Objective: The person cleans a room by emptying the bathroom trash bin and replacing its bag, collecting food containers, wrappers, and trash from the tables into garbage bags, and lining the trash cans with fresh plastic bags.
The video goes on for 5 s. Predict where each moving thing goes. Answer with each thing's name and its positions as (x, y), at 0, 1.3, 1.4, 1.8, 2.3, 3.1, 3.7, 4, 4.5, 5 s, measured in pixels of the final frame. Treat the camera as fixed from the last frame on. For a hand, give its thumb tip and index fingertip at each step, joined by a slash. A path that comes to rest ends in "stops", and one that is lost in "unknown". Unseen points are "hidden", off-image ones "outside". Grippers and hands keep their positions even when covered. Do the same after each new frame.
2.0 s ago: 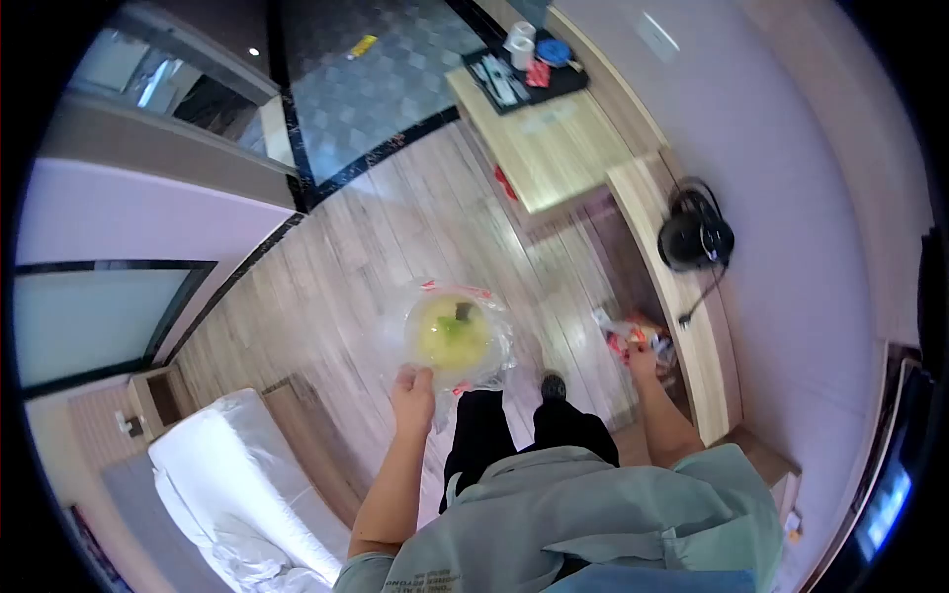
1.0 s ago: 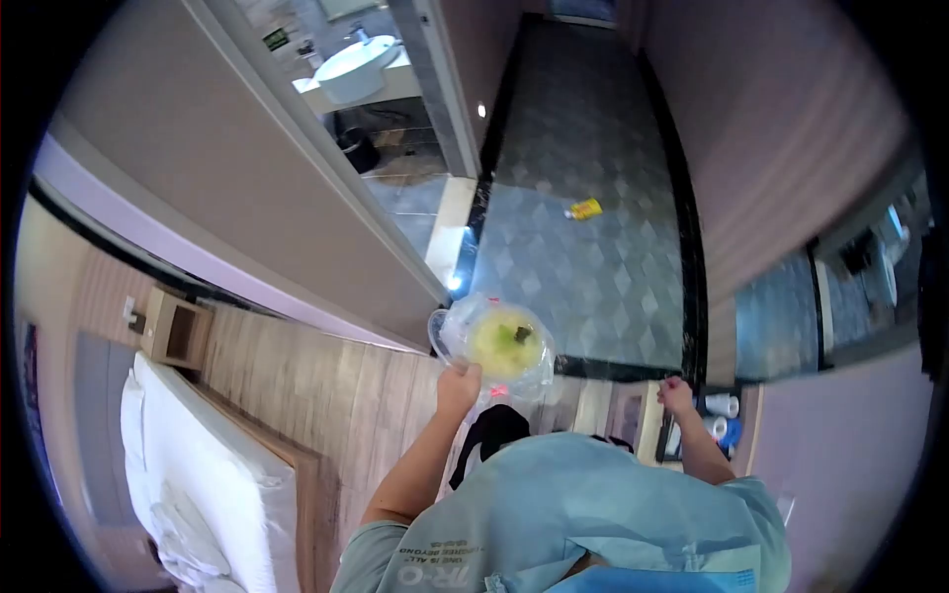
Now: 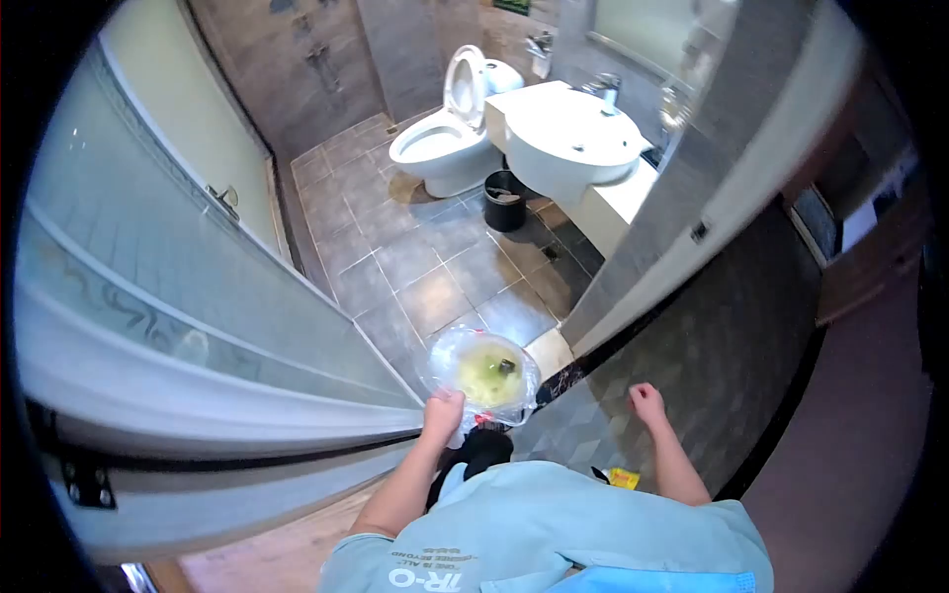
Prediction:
clear plastic takeout bowl in wrapping: (489, 375) (377, 166) (375, 155) (378, 145) (388, 138) (391, 149) (405, 143) (412, 141) (423, 150) (426, 140)
left hand: (456, 394)/(458, 395) (361, 148)/(362, 149) (358, 138)/(359, 139) (368, 126)/(370, 126) (380, 116)/(382, 118) (380, 125)/(377, 131) (400, 120)/(395, 124) (409, 120)/(406, 122) (416, 132)/(414, 132) (424, 120)/(419, 123)
right hand: (632, 388)/(632, 393) (456, 104)/(457, 99) (472, 85)/(475, 78) (498, 64)/(492, 58) (487, 66)/(489, 67) (452, 119)/(456, 121) (440, 140)/(441, 144) (443, 146)/(444, 151) (449, 156)/(449, 161) (452, 160)/(452, 165)

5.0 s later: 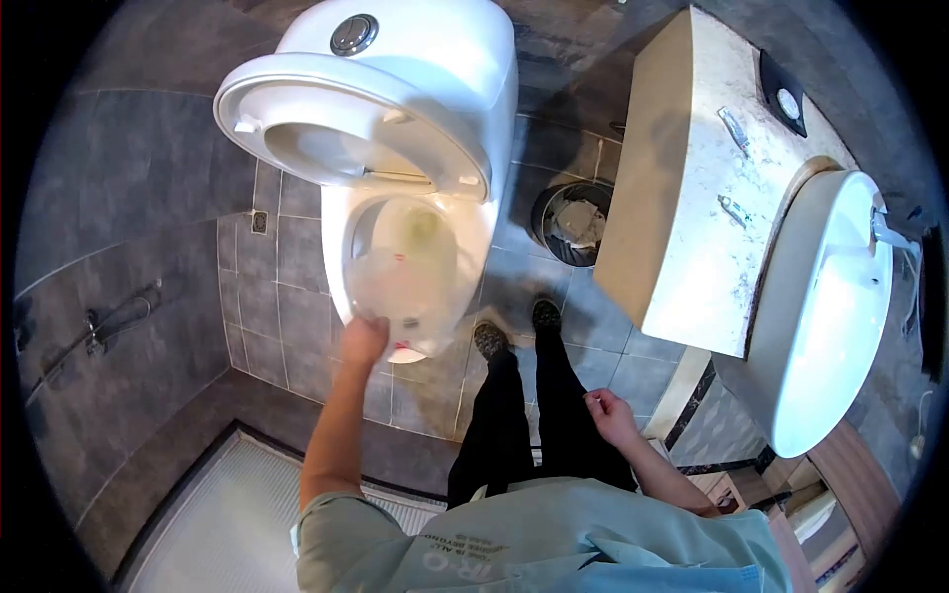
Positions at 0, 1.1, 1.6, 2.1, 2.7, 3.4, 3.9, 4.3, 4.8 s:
clear plastic takeout bowl in wrapping: (397, 296) (578, 225) (553, 263) hidden hidden hidden hidden hidden hidden
black bin shell with silver rim: (575, 222) (575, 222) (557, 269) (601, 366) (624, 295) stops
clear plastic trash bag: hidden (579, 227) (554, 270) (518, 303) (528, 305) (519, 325) (513, 358) (513, 374) (510, 406)
small toiletry wrapper: (733, 211) (733, 211) (733, 211) (733, 211) (733, 211) (733, 211) (733, 211) (740, 133) (624, 359)
small toiletry wrapper: (734, 129) (734, 129) (734, 129) (734, 129) (734, 129) (734, 129) (734, 129) (738, 129) (630, 346)
left hand: (382, 320)/(373, 323) (521, 392)/(510, 393) (503, 424)/(494, 423) (486, 411)/(484, 416) (532, 337)/(528, 350) (509, 366)/(510, 358) (521, 417)/(530, 412) (513, 437)/(514, 433) (516, 463)/(521, 451)
right hand: (589, 400)/(589, 398) (606, 261)/(603, 271) (574, 298)/(573, 299) (631, 423)/(629, 420) (625, 320)/(616, 318) (556, 352)/(554, 351) (684, 319)/(705, 293) (751, 158)/(756, 146) (614, 381)/(613, 368)

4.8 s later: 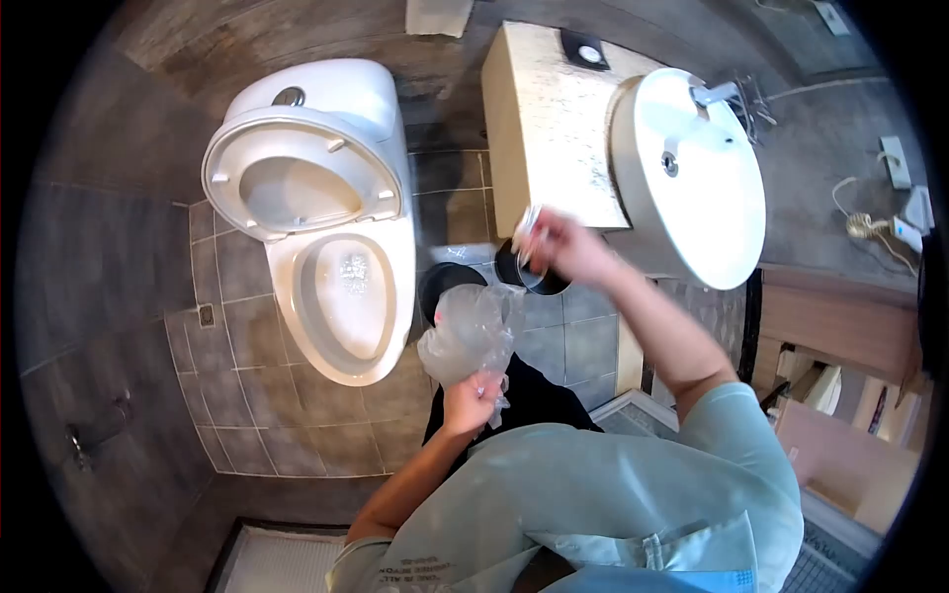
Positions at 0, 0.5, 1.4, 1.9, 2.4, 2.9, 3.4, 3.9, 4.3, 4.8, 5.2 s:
clear plastic trash bag: (472, 334) (534, 339) (686, 337) (724, 319) (730, 307) (735, 296) (730, 284) (744, 312) (749, 351) (783, 374) (794, 385)
small toiletry wrapper: (525, 231) (565, 358) hidden hidden hidden hidden hidden hidden hidden hidden hidden
small toiletry wrapper: (526, 225) (564, 358) hidden hidden hidden hidden hidden hidden hidden hidden hidden
blue toothbrush: hidden hidden (749, 88) (749, 88) (748, 83) (796, 90) (787, 297) hidden hidden hidden hidden
left hand: (497, 382)/(498, 374) (546, 384)/(547, 382) (699, 368)/(698, 370) (713, 337)/(710, 337) (734, 314)/(730, 315) (726, 314)/(721, 317) (732, 305)/(729, 301) (757, 326)/(756, 326) (767, 342)/(765, 341) (796, 368)/(794, 367) (802, 380)/(799, 378)
right hand: (521, 238)/(519, 237) (566, 368)/(566, 358) (676, 358)/(671, 354) (753, 327)/(748, 324) (758, 98)/(757, 91) (799, 94)/(796, 89) (788, 298)/(787, 292) (746, 330)/(748, 316) (748, 377)/(747, 373) (785, 383)/(783, 382) (798, 393)/(794, 393)

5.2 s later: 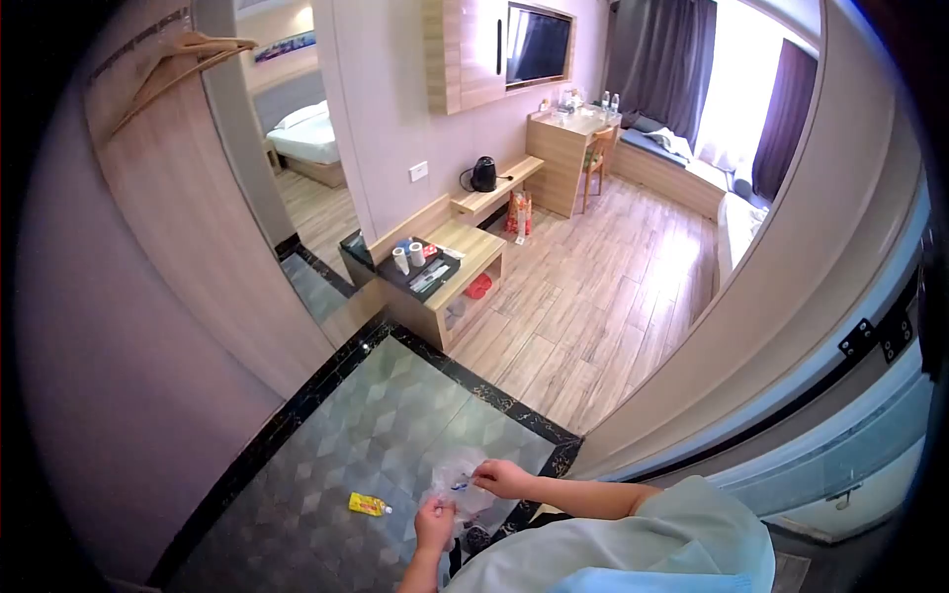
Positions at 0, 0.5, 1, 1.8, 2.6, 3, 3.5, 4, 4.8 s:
clear plastic trash bag: (460, 485) (433, 489) (457, 588) outside (423, 526) (411, 417) (428, 321) (485, 251) (564, 199)
white toothbrush: hidden hidden hidden hidden hidden hidden (367, 351) (484, 235) hidden
left hand: (452, 503)/(451, 504) (431, 522)/(426, 520) outside unknown
right hand: (474, 482)/(474, 479) (454, 488)/(444, 474) (448, 565)/(441, 564) outside (445, 516)/(429, 510) (422, 431)/(411, 421) (445, 328)/(432, 322) (497, 265)/(492, 261) (578, 201)/(574, 195)

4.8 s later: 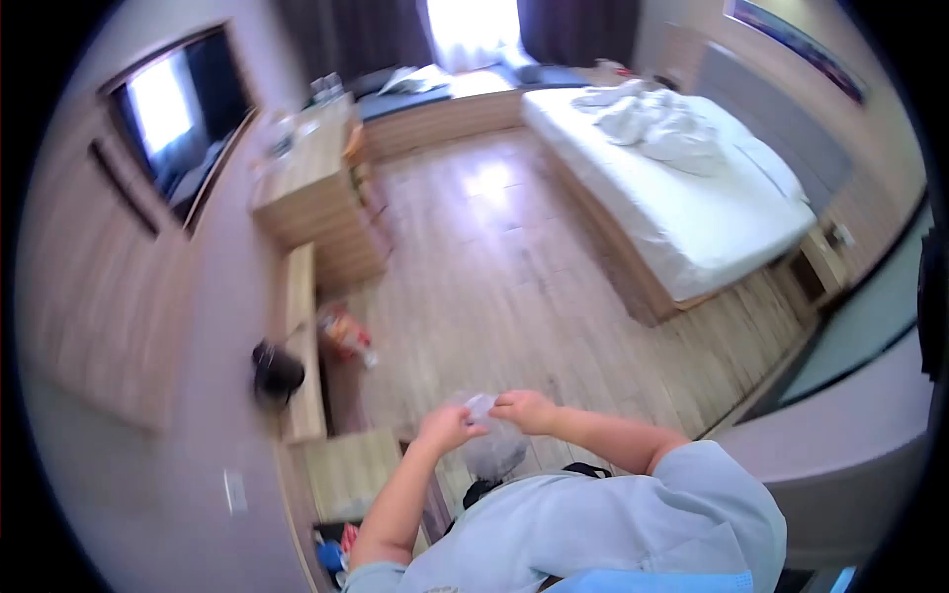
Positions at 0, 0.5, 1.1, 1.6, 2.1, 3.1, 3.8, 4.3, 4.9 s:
clear plastic trash bag: (489, 436) (496, 292) (518, 181) (465, 158) (435, 127) (508, 47) (565, 54) (602, 54) (631, 84)
left hand: (486, 434)/(468, 422) (490, 320)/(472, 297) (509, 193)/(506, 190) (458, 163)/(456, 162) (426, 129)/(423, 130) (503, 46)/(503, 47) (564, 52)/(566, 53) (596, 53)/(598, 52) (596, 62)/(594, 63)
right hand: (512, 418)/(495, 414) (508, 284)/(499, 274) (507, 180)/(500, 175) (571, 165)/(574, 169) (542, 107)/(545, 112) (537, 70)/(539, 73) (563, 59)/(571, 59) (604, 58)/(605, 60) (632, 86)/(633, 87)

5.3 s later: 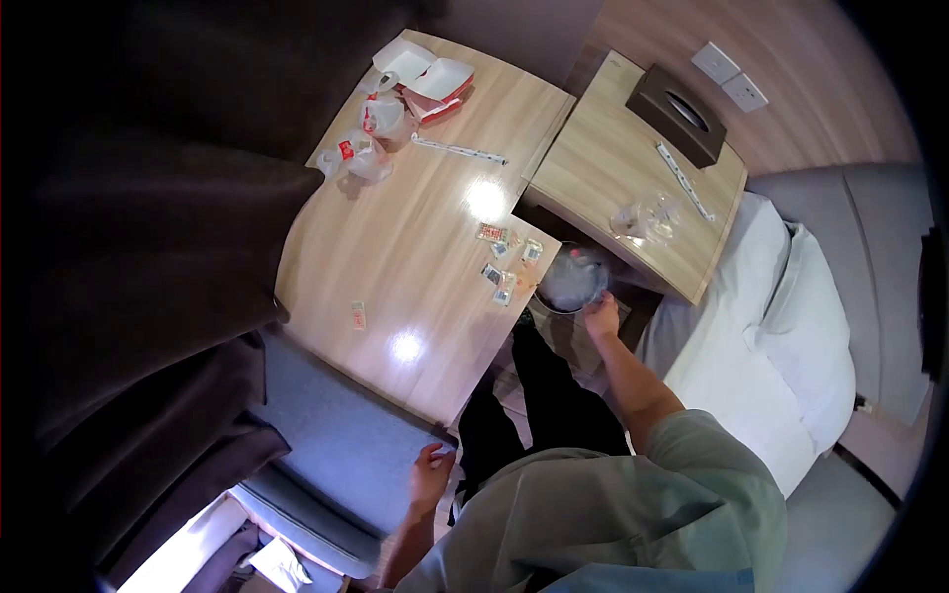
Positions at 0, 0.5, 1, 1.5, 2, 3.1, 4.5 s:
clear plastic trash bag: (572, 279) (553, 265) stops
bunch of small condiment packets: (519, 265) (520, 273) (534, 279) (527, 252) (499, 248) (585, 279) (538, 289)
left hand: (451, 458)/(443, 453) (474, 437)/(463, 432) (470, 430)/(460, 425) (479, 401)/(470, 396) (482, 399)/(475, 395) (486, 404)/(477, 400) (506, 369)/(508, 370)
right hand: (585, 306)/(600, 294) (509, 284)/(538, 272) (528, 284)/(533, 280) (520, 261)/(538, 255) (501, 253)/(499, 222) (576, 278)/(580, 281) (543, 290)/(539, 279)

